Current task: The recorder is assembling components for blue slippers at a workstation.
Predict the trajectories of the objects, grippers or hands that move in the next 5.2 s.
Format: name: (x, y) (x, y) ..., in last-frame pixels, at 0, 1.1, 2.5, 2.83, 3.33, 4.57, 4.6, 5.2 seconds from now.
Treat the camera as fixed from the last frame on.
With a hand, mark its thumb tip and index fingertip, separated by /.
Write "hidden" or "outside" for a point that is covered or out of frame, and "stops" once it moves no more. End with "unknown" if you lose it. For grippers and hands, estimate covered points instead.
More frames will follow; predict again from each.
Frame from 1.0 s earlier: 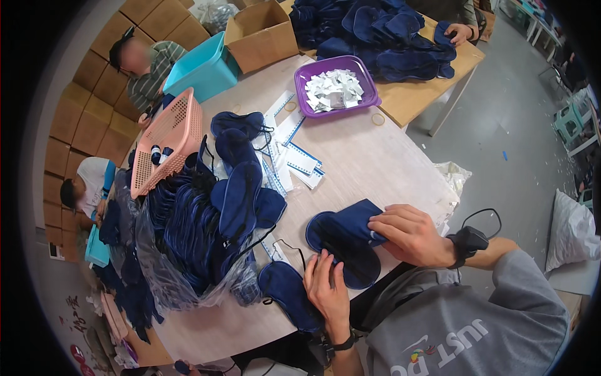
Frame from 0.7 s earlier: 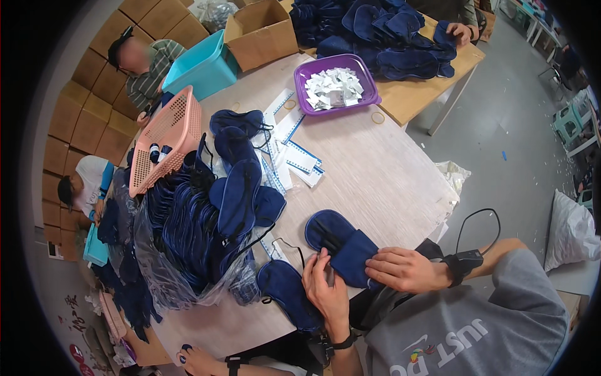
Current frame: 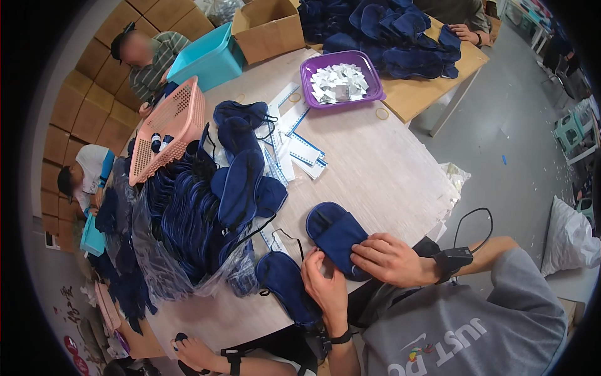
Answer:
navy oval padded slipper piece: (333, 237) (336, 239) (338, 241) (336, 238) (341, 260) (343, 273) (344, 272) (354, 262)
left hand: (335, 257)/(321, 252) (327, 254)/(306, 247) (352, 265)/(342, 259) (356, 278)/(353, 262) (359, 288)/(353, 278) (351, 291)/(343, 280) (351, 291)/(344, 279) (364, 283)/(359, 270)
right hand: (371, 268)/(355, 255) (356, 269)/(335, 251) (361, 265)/(367, 251) (365, 263)/(364, 249) (371, 288)/(363, 273) (331, 266)/(333, 252) (331, 266)/(333, 252) (341, 251)/(349, 242)

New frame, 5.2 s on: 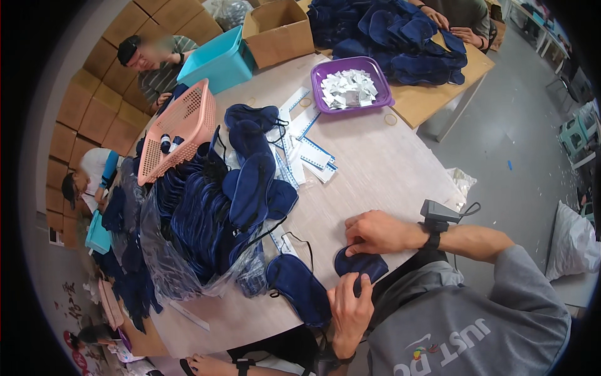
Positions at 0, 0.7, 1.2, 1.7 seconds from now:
navy oval padded slipper piece: (362, 265) (356, 262) (350, 260) (350, 246)
left hand: (371, 286)/(366, 273) (367, 285)/(361, 274) (350, 267)/(337, 257) (349, 262)/(339, 247)
right hand: (349, 254)/(357, 245) (381, 278)/(373, 268) (361, 262)/(360, 248) (362, 243)/(360, 220)

